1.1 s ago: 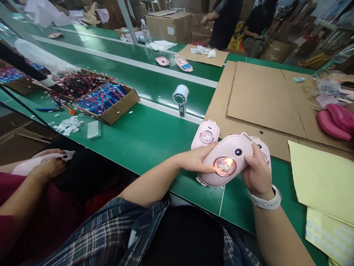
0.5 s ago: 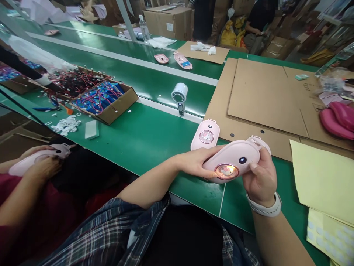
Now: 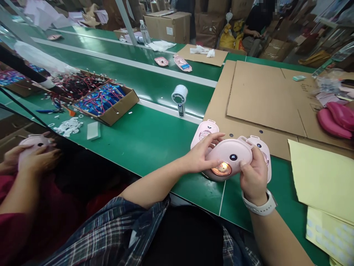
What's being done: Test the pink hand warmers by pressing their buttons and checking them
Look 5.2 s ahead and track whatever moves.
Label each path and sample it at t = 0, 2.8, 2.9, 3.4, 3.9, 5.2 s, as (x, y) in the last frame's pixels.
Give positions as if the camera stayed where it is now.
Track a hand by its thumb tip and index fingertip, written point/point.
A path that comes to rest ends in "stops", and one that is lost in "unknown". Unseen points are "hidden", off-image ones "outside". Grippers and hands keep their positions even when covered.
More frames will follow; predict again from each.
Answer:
pale pink hand warmer: (228, 158) hidden hidden hidden (268, 147) (223, 164)
pale pink hand warmer: (260, 157) (174, 148) stops
left hand: (225, 165)/(227, 137) (180, 133)/(181, 128) (180, 132)/(181, 127) (181, 133)/(181, 127) (222, 172)/(220, 123) (218, 146)/(235, 145)

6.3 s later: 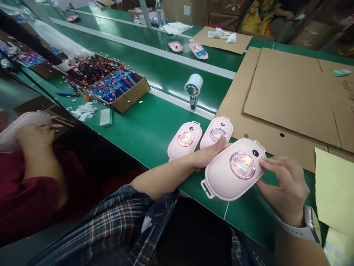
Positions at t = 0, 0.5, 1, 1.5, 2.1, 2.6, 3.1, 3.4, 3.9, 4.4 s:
pale pink hand warmer: (234, 170) (244, 169) (244, 170) (252, 166) (231, 175) (231, 158) (226, 150) stops
small white oval sticker: hidden hidden hidden hidden (228, 209) (227, 187) (232, 172) (230, 174) (227, 179) (226, 180)
left hand: (228, 134)/(253, 151) (237, 192)/(255, 149) (232, 192)/(253, 148) (242, 180)/(249, 138) (214, 159)/(268, 192) (218, 130)/(260, 161) (217, 127)/(249, 143) (217, 131)/(250, 144) (215, 134)/(252, 144) (215, 134)/(251, 143)
right hand: (257, 166)/(259, 165) (258, 175)/(262, 181) (261, 178)/(262, 182) (267, 176)/(264, 172) (278, 183)/(346, 195) (268, 171)/(285, 163) (248, 176)/(244, 170) (242, 175)/(236, 171) (246, 174)/(258, 160) (246, 172)/(252, 160)

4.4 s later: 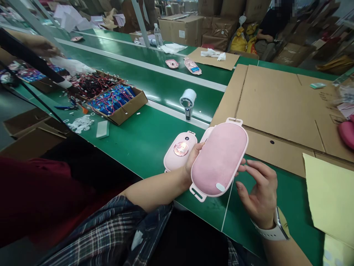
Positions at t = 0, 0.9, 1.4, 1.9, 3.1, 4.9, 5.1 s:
pale pink hand warmer: (220, 159) (218, 156) (218, 157) (218, 157) (215, 153) (219, 155) (220, 155)
small white oval sticker: (220, 188) (227, 188) (227, 188) (227, 188) (282, 160) hidden hidden
left hand: (208, 144)/(242, 151) (202, 142)/(234, 146) (202, 142)/(235, 146) (202, 142)/(234, 146) (202, 136)/(228, 139) (206, 138)/(233, 145) (208, 141)/(232, 144)
right hand: (239, 179)/(243, 167) (227, 192)/(226, 187) (228, 193)/(226, 188) (229, 192)/(226, 192) (284, 159)/(286, 163) unknown

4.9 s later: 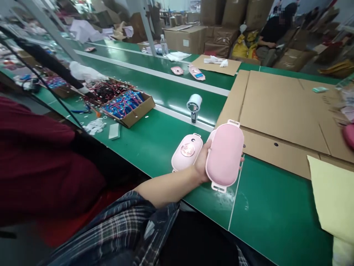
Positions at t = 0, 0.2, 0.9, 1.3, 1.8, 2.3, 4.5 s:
pale pink hand warmer: (225, 155) (222, 155) (217, 150) (221, 149) (282, 142) (294, 105) (299, 92)
pale pink hand warmer: (212, 140) (212, 140) (212, 140) (212, 140) (212, 140) (219, 146) hidden
left hand: (213, 139)/(239, 146) (215, 141)/(237, 145) (218, 141)/(227, 139) (222, 148)/(224, 136) (223, 162)/(224, 144) (221, 164)/(221, 139) (236, 195)/(254, 170)

